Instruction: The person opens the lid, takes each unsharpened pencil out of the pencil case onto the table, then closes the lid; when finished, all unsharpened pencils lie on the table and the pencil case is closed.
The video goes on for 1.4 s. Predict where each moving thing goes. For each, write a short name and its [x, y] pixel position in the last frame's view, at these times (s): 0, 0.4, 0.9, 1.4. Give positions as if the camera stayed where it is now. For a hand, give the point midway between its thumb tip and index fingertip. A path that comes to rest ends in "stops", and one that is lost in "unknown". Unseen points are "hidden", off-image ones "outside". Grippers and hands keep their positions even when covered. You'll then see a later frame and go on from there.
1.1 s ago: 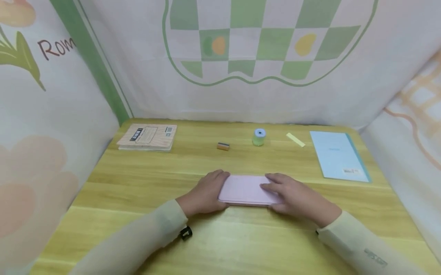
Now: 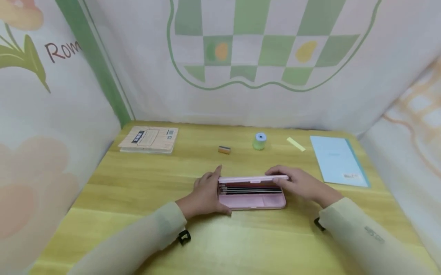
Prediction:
pink pencil case: [252, 192] [253, 184] [253, 182] [252, 180]
right hand: [279, 176] [280, 157] [277, 152] [283, 154]

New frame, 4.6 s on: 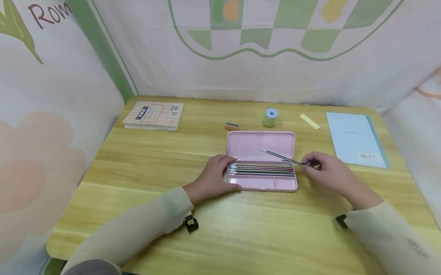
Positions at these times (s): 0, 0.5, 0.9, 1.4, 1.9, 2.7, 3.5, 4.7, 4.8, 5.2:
green and black striped pencil: [290, 160] [321, 157] [327, 165] [331, 167] [338, 175] stops
red striped pencil: [262, 166] [262, 166] [262, 166] [262, 166] [262, 166] [262, 166] [261, 172] [269, 169] [273, 168] [294, 163]
right hand: [310, 166] [345, 167] [352, 173] [354, 177] [341, 171] [288, 172] [286, 176] [295, 172] [298, 172] [321, 170]

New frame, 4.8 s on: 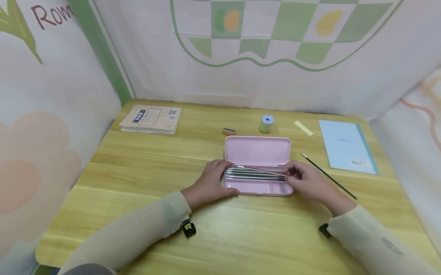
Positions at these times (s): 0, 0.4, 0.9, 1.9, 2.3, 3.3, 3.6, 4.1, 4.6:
red striped pencil: [269, 172] [290, 167] [320, 169] [327, 172] [329, 175] [340, 181] stops
right hand: [293, 175] [315, 174] [343, 179] [348, 181] [349, 185] [294, 176] [281, 175] [277, 176] [273, 175]

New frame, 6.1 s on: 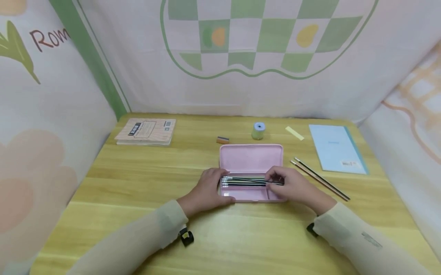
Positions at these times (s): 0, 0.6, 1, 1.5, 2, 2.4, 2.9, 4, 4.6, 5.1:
dark green striped pencil: [255, 180] [329, 175] [358, 173] [351, 170] [343, 173] [335, 179] stops
right hand: [277, 184] [320, 177] [347, 173] [348, 174] [345, 176] [343, 177] [319, 177] [272, 181] stops

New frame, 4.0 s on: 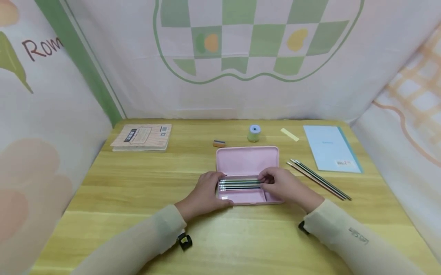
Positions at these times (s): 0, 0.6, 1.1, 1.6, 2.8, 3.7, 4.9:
gray and black striped pencil: hidden hidden [252, 188] [255, 187] [265, 183] [313, 169] [332, 172]
right hand: [269, 183] [270, 182] [270, 184] [270, 188] [280, 184] [325, 174] [342, 175]

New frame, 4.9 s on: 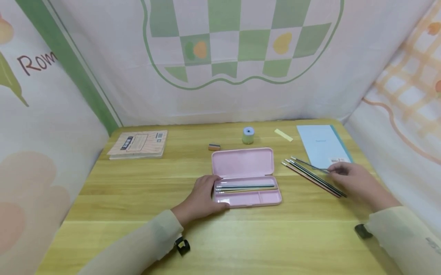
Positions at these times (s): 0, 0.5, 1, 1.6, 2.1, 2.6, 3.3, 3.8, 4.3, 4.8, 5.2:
light blue striped pencil: [245, 186] [245, 186] [245, 186] [246, 188] [247, 188] [249, 190] [252, 180] [276, 164] [301, 157] [315, 157] [317, 165]
right hand: [336, 172] [319, 173] [273, 183] [266, 187] [264, 189] [265, 190] [273, 182] [298, 167] [324, 162] [336, 163] [335, 168]

